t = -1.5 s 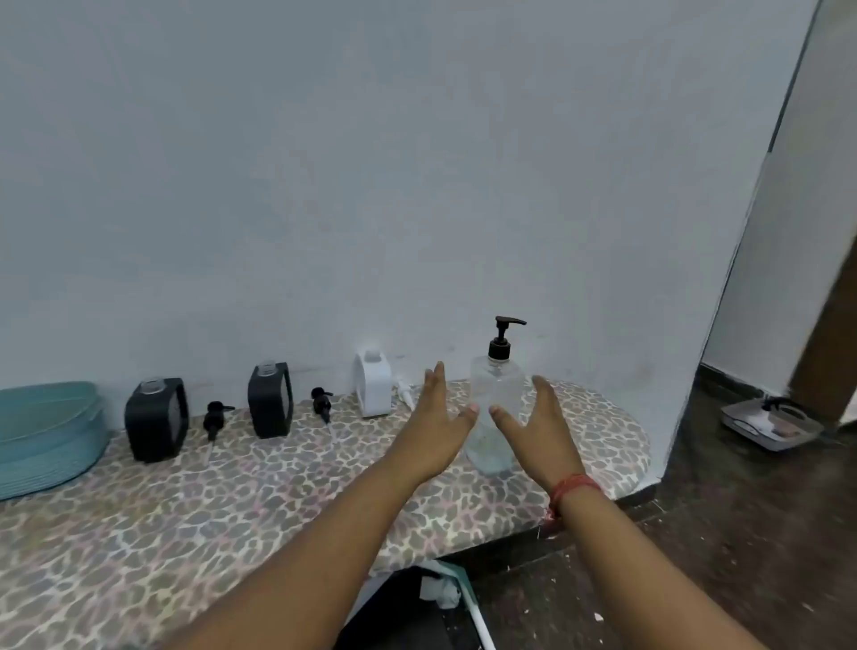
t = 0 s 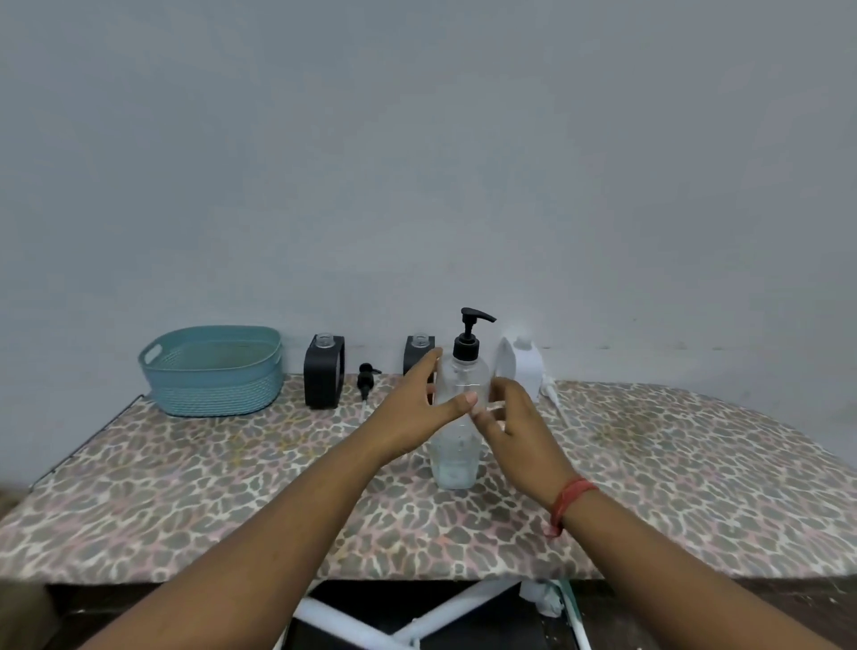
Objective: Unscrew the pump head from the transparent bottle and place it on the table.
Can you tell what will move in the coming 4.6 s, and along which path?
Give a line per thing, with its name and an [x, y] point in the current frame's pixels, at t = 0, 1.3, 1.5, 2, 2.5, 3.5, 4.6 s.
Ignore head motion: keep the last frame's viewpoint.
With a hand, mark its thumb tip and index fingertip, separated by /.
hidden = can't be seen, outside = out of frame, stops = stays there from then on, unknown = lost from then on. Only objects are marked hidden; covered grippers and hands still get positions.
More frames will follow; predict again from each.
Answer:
black pump head with long tube: [466, 346] [467, 341] [466, 339] [468, 338] [466, 341] [465, 342] [544, 252]
left hand: [477, 391]/[450, 347] [481, 389]/[464, 352] [478, 391]/[462, 349] [478, 391]/[461, 348] [480, 390]/[458, 349] [482, 390]/[456, 349] [479, 370]/[438, 313]
right hand: [470, 399]/[479, 382] [453, 348]/[458, 333] [455, 345]/[468, 327] [455, 345]/[467, 335] [463, 340]/[456, 326] [466, 346]/[462, 329] [539, 257]/[540, 238]

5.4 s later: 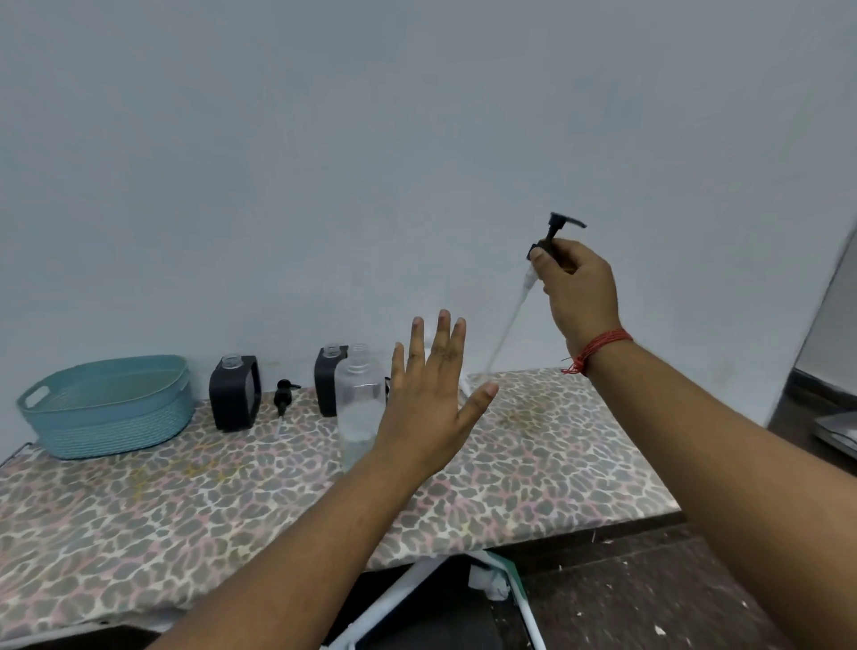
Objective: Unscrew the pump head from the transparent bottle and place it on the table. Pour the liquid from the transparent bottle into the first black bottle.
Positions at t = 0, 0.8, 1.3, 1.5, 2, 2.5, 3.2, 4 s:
black pump head with long tube: [541, 256] [523, 417] [522, 417] [515, 414] stops
left hand: [491, 381]/[458, 316] [516, 463]/[491, 417] [502, 464]/[475, 421] [492, 463]/[464, 421] [421, 485]/[396, 423] [300, 458]/[272, 419] [260, 397]/[201, 383] [257, 426]/[231, 418]
right hand: [536, 249]/[533, 246] [517, 409]/[528, 424] [516, 402]/[528, 401] [504, 399]/[516, 391] [427, 403]/[445, 379] [376, 402]/[405, 373] [341, 424]/[400, 381] [332, 440]/[399, 389]

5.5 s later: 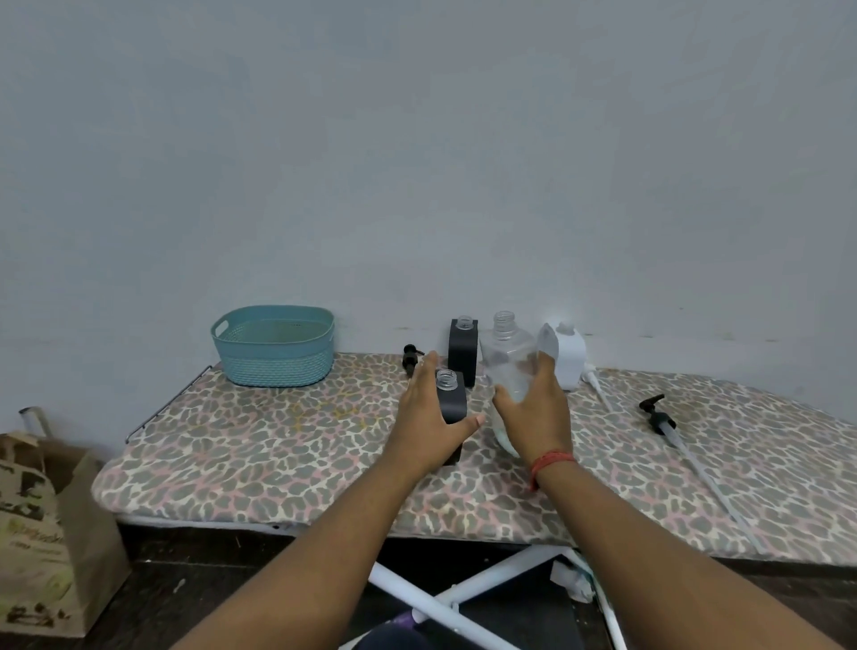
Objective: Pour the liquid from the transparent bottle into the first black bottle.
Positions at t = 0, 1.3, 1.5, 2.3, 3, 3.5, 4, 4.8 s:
transparent plastic bottle: [512, 379] [516, 378] [519, 375] [529, 365] stops
right hand: [499, 386]/[533, 345] [536, 407]/[514, 365] [538, 399]/[513, 362] [548, 389]/[511, 353] stops

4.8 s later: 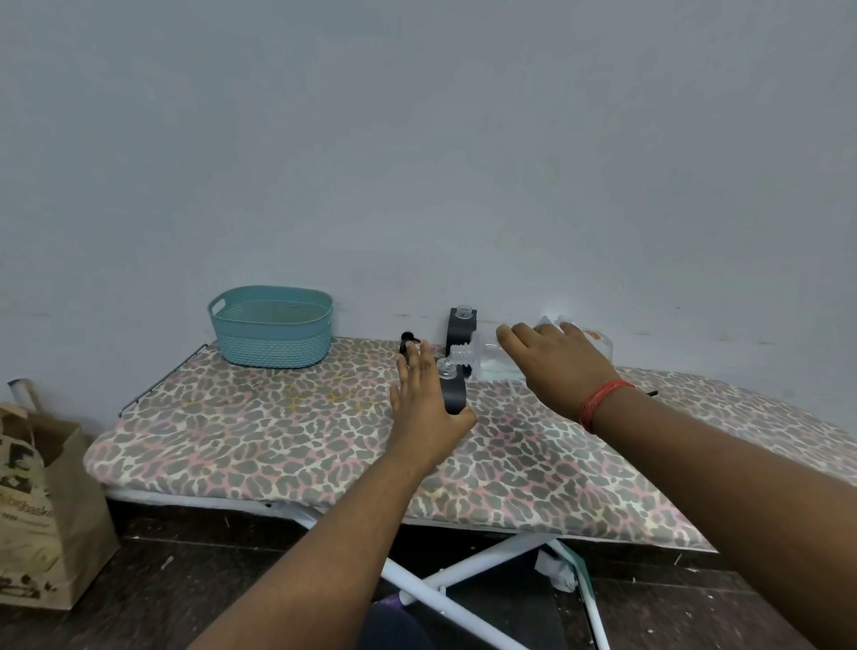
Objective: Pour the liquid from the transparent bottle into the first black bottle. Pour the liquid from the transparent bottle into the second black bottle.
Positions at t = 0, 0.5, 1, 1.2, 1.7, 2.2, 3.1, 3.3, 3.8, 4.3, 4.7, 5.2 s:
transparent plastic bottle: [529, 354] [529, 355] [515, 369] [527, 359] [608, 375] [634, 398] [655, 408] stops
black square bottle: [451, 398] [452, 398] [449, 399] [448, 403] [448, 403] [448, 403] [448, 403] [448, 403] [448, 403] [442, 400] [419, 388] [304, 379]
left hand: [469, 409]/[418, 338] [469, 408]/[419, 338] [476, 390]/[420, 333] [478, 368]/[433, 316] [605, 405]/[576, 360] [650, 409]/[617, 388] [654, 434]/[616, 404] [649, 435]/[602, 402] [468, 370]/[450, 343] [443, 379]/[425, 357] [417, 374]/[405, 351] [299, 369]/[302, 346]
right hand: [549, 374]/[510, 338] [551, 372]/[511, 338] [533, 392]/[511, 350] [524, 383]/[531, 339] [595, 379]/[632, 358] [618, 406]/[672, 381] [642, 442]/[711, 412] [671, 443]/[725, 420] [499, 430]/[515, 414] [446, 392]/[455, 373] [420, 389]/[418, 367] [295, 383]/[297, 358]

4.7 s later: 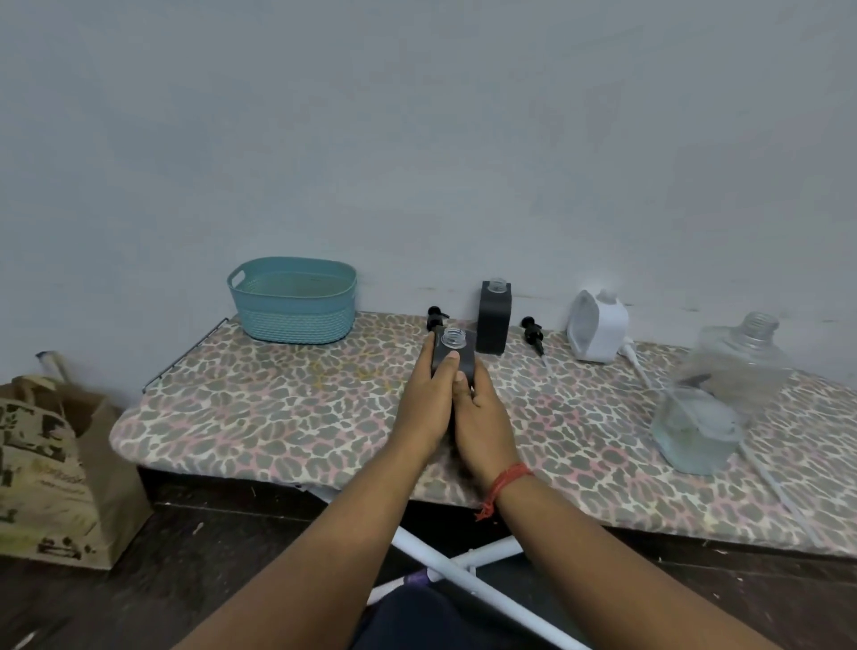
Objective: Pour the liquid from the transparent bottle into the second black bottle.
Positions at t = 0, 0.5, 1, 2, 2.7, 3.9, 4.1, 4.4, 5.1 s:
black square bottle: [454, 367] [331, 357] [315, 358] [309, 368] stops
black square bottle: [494, 316] [494, 316] [494, 316] [494, 316] [495, 315] [523, 388] stops
left hand: [453, 353]/[439, 328] [326, 346]/[328, 322] [309, 344]/[301, 321] [495, 323]/[470, 305] [496, 303]/[489, 304] [508, 380]/[480, 351] [574, 377]/[546, 329] [710, 388]/[672, 343] [703, 395]/[675, 373]
right hand: [457, 369]/[453, 345] [323, 361]/[324, 334] [299, 369]/[310, 336] [535, 336]/[551, 317] [504, 325]/[499, 306] [562, 400]/[581, 368] [624, 399]/[639, 365] [752, 420]/[772, 389] [683, 405]/[733, 385]

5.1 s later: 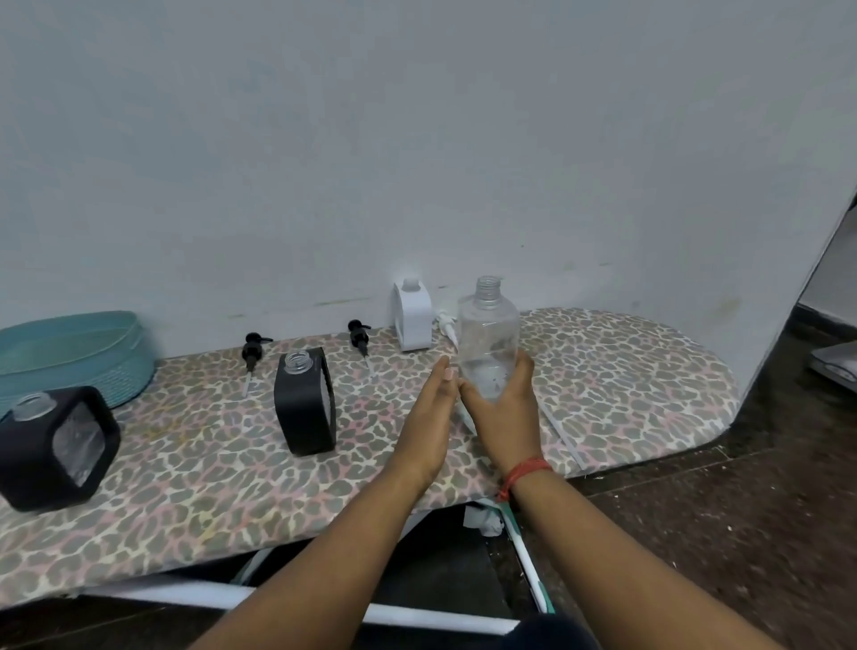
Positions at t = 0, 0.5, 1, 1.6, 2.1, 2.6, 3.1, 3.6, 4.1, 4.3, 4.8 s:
transparent plastic bottle: [489, 351] [470, 351] [403, 344] [389, 366] [385, 355] [388, 342] [385, 335] [383, 332] stops
left hand: [456, 366]/[451, 348] [421, 359]/[414, 329] [273, 349]/[244, 308] [332, 371]/[275, 332] [331, 380]/[274, 337] stops
right hand: [461, 377]/[500, 346] [451, 376]/[482, 353] [402, 381]/[421, 345] [407, 406]/[402, 356] [414, 394]/[400, 348] [428, 380]/[403, 332] [430, 364]/[401, 326] [430, 358]/[401, 320] [432, 351]/[399, 314] [433, 348]/[399, 314] [436, 343]/[397, 313]

